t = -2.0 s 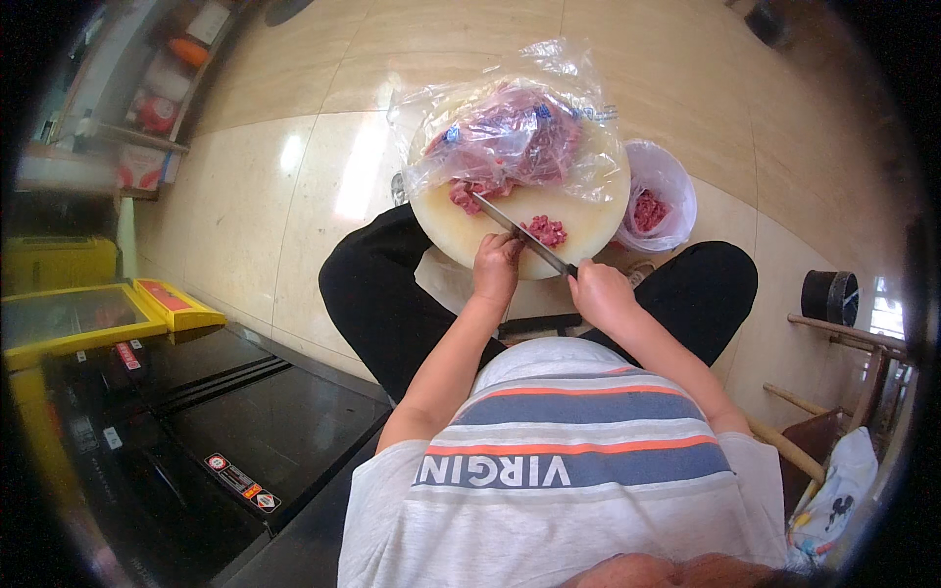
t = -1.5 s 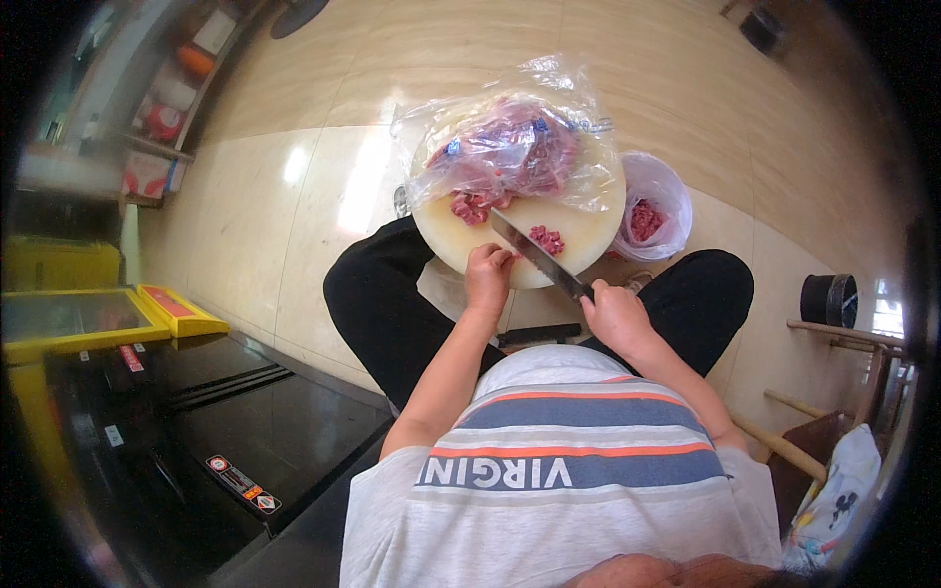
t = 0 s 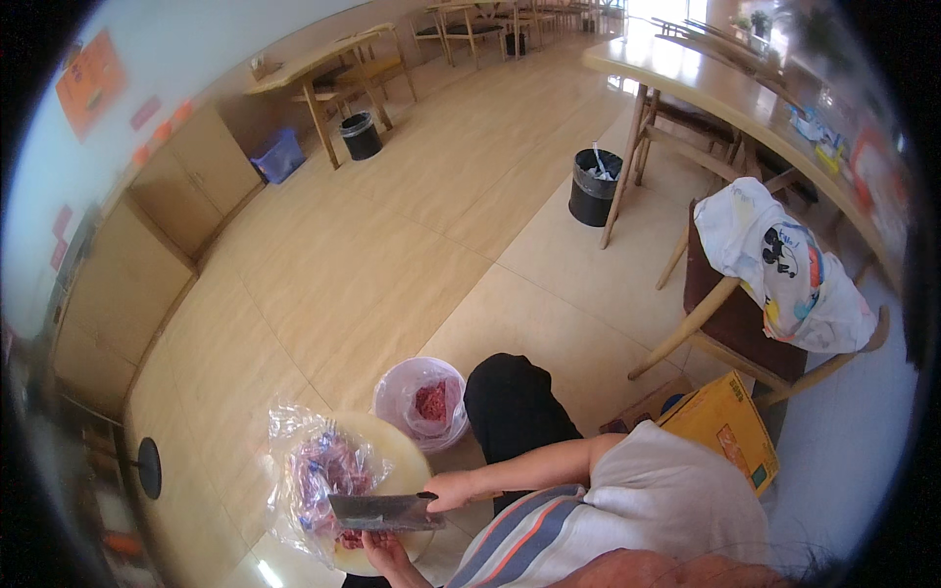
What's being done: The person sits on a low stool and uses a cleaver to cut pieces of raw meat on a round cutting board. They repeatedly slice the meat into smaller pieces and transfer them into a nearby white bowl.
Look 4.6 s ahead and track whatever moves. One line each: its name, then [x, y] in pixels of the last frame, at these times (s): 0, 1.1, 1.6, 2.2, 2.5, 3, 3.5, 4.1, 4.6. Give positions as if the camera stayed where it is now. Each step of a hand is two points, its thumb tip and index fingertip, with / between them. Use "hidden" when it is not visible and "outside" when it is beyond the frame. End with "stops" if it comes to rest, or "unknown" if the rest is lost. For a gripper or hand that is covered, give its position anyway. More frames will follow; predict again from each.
steel cleaver with wooden handle: [404, 512] [404, 522] [398, 509] [391, 484] [397, 475] [400, 387] [427, 323] [423, 325] [404, 340]
handful of diced raw meat: hidden hidden hidden hidden hidden [385, 503] [432, 401] hidden hidden
left hand: [362, 531]/[365, 521] [364, 532]/[372, 511] [389, 512]/[380, 506] [427, 499]/[399, 493] [400, 509]/[394, 506] [374, 491]/[381, 492] [427, 397]/[433, 400] [436, 399]/[435, 396] [370, 525]/[368, 525]
right hand: [429, 511]/[428, 512] [425, 525]/[432, 523] [424, 511]/[426, 511] [418, 493]/[423, 492] [427, 487]/[438, 487] [424, 401]/[431, 403] [440, 341]/[447, 347] [441, 340]/[451, 344] [429, 356]/[437, 359]

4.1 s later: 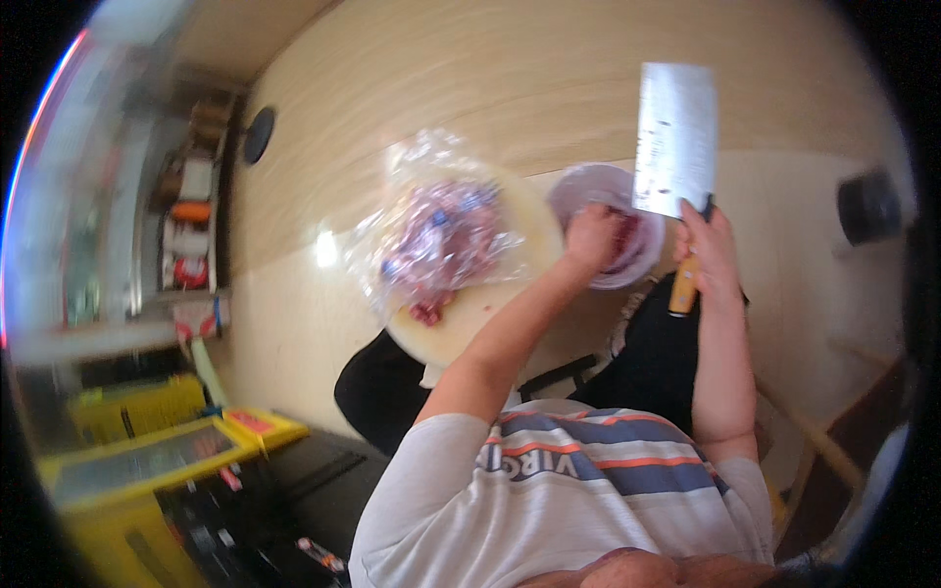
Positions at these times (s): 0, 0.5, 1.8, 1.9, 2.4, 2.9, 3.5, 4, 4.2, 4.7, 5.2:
steel cleaver with wooden handle: [676, 165] [646, 163] [485, 316] [475, 326] [475, 342] [449, 320] [483, 325] [470, 335] stops
strip of raw meat: [425, 313] [420, 309] [454, 334] stops
left hand: [613, 232]/[614, 228] [448, 306]/[446, 305] [450, 333]/[447, 326] [450, 332]/[447, 326] [463, 333]/[456, 331] [464, 337]/[463, 331] [454, 336]/[452, 321] [465, 335]/[461, 324] [466, 337]/[460, 324] [459, 337]/[457, 328] [458, 336]/[458, 328]
right hand: [682, 200]/[686, 212] [660, 205]/[663, 214] [527, 349]/[542, 340] [519, 359]/[537, 351] [523, 374]/[536, 366] [488, 340]/[501, 331] [529, 347]/[543, 341] [520, 361]/[530, 356] [520, 362]/[528, 357] [514, 347]/[519, 341] [518, 356]/[526, 348]

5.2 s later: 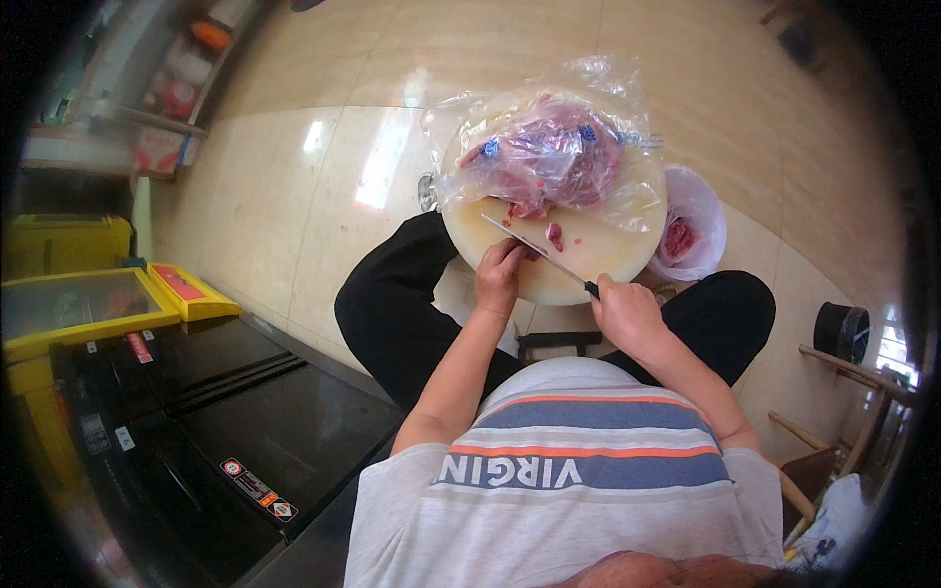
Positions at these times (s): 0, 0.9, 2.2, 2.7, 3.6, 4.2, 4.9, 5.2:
steel cleaver with wooden handle: [545, 257] [566, 248] [548, 252] [519, 238] [582, 243] [586, 245] [535, 266] [528, 267]
strip of raw meat: [529, 251] [529, 247] [527, 247] [528, 247] [551, 245] [530, 241] [512, 263] [514, 264]
left hand: [522, 257]/[528, 249] [528, 250]/[532, 236] [517, 255]/[523, 243] [519, 258]/[526, 248] [545, 252]/[554, 244] [515, 230]/[514, 228] [508, 270]/[511, 259] [511, 272]/[514, 263]
right hand: [598, 301]/[609, 296] [602, 286]/[615, 285] [594, 291]/[606, 290] [560, 272]/[571, 266] [617, 281]/[630, 281] [619, 285]/[632, 284] [573, 301]/[587, 300] [573, 310]/[582, 308]

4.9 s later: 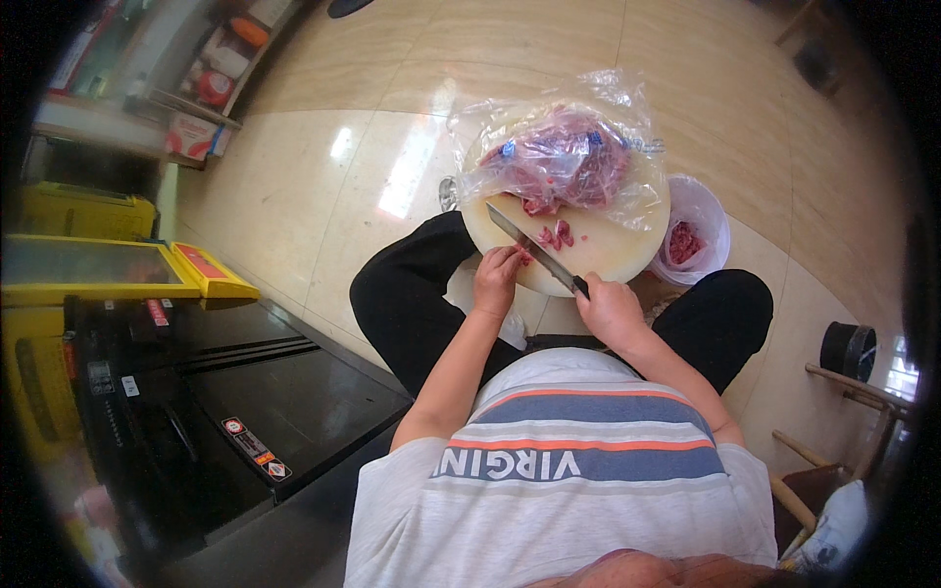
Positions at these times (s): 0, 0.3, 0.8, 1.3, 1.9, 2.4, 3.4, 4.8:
steel cleaver with wooden handle: [544, 257] [538, 259] [532, 254] [579, 235] [583, 236] [588, 240] [598, 232] [573, 246]
strip of raw meat: [523, 257] [526, 258] [526, 255] [538, 239] [546, 243] [542, 240] [530, 247] [525, 249]
left hand: [520, 265]/[522, 254] [522, 266]/[526, 257] [523, 262]/[526, 257] [529, 247]/[533, 236] [539, 249]/[547, 236] [544, 247]/[548, 237] [525, 243]/[530, 232] [525, 275]/[531, 261]
right hand: [578, 292]/[591, 292] [578, 302]/[586, 300] [576, 292]/[583, 287] [611, 275]/[622, 276] [615, 277]/[627, 280] [619, 279]/[630, 283] [629, 280]/[637, 275] [603, 287]/[613, 282]

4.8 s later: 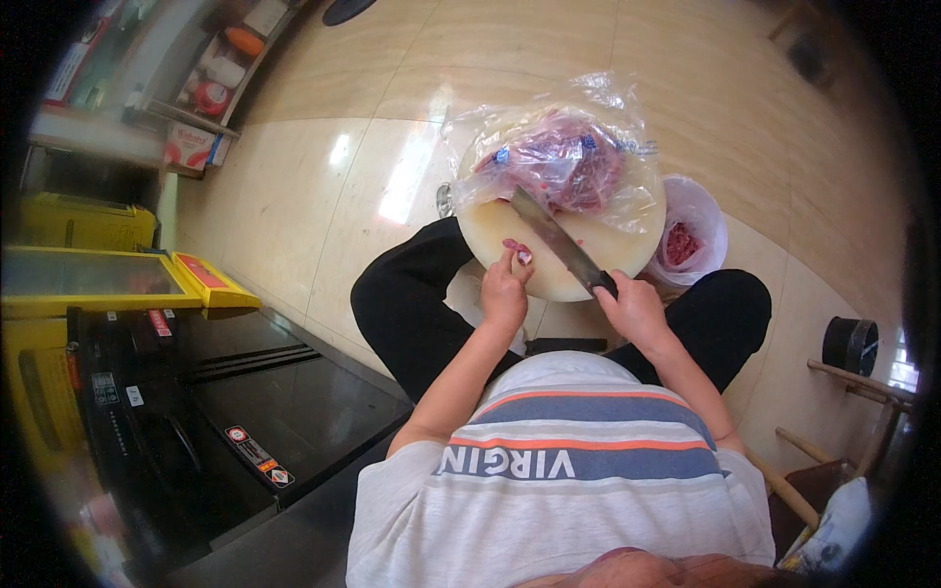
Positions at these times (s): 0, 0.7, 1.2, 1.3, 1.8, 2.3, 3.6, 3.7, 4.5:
steel cleaver with wooden handle: [568, 250] [562, 249] [554, 266] [553, 270] [548, 271] [542, 263] [539, 241] [544, 244] [555, 260]
strip of raw meat: [520, 254] [526, 252] [535, 253] [535, 254] [537, 257] [537, 255] [547, 257] stops
left hand: [521, 280]/[527, 266] [517, 257]/[524, 246] [532, 267]/[536, 258] [532, 267]/[536, 258] [534, 273]/[542, 259] [537, 271]/[543, 257] [542, 278]/[556, 263] [541, 279]/[557, 265] [541, 271]/[544, 262]
right hand: [598, 290]/[609, 284] [590, 292]/[605, 291] [584, 314]/[598, 309] [584, 316]/[598, 312] [587, 324]/[599, 322] [589, 316]/[592, 312] [577, 280]/[589, 278] [581, 282]/[593, 281] [590, 303]/[603, 305]

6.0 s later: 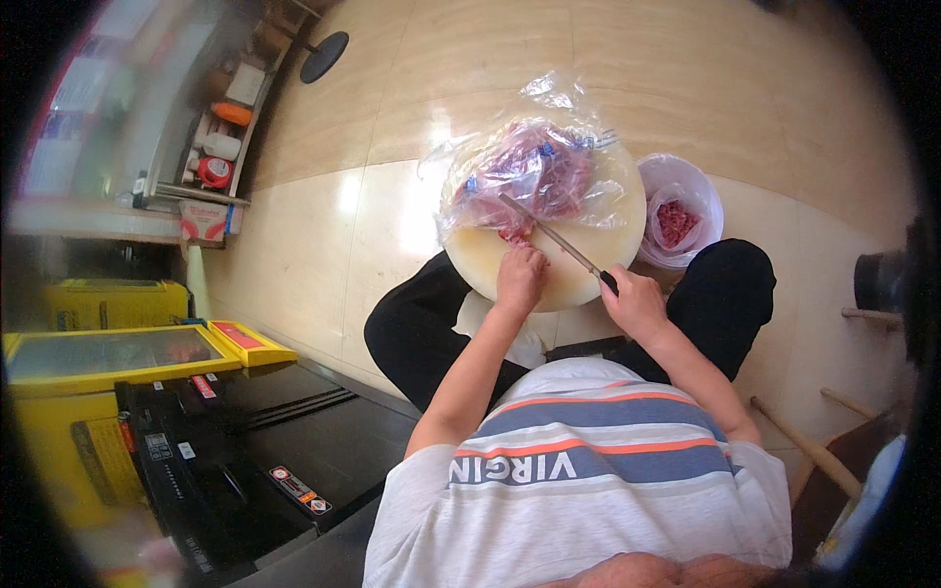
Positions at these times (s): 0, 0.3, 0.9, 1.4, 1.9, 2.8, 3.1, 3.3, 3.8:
steel cleaver with wooden handle: [566, 245] [573, 241] [575, 255] [574, 263] [560, 274] [536, 263] [556, 265] [554, 270] [533, 260]
left hand: [542, 267]/[541, 259] [520, 259]/[525, 252] [526, 280]/[525, 249] [539, 270]/[526, 258] [544, 273]/[542, 264] stops
right hand: [601, 282]/[613, 279] [607, 281]/[617, 278] [602, 289]/[613, 285] [602, 296]/[613, 291] [603, 316]/[614, 311] [584, 299]/[591, 295] [601, 303]/[611, 299] [602, 312]/[610, 309] [585, 294]/[590, 291]

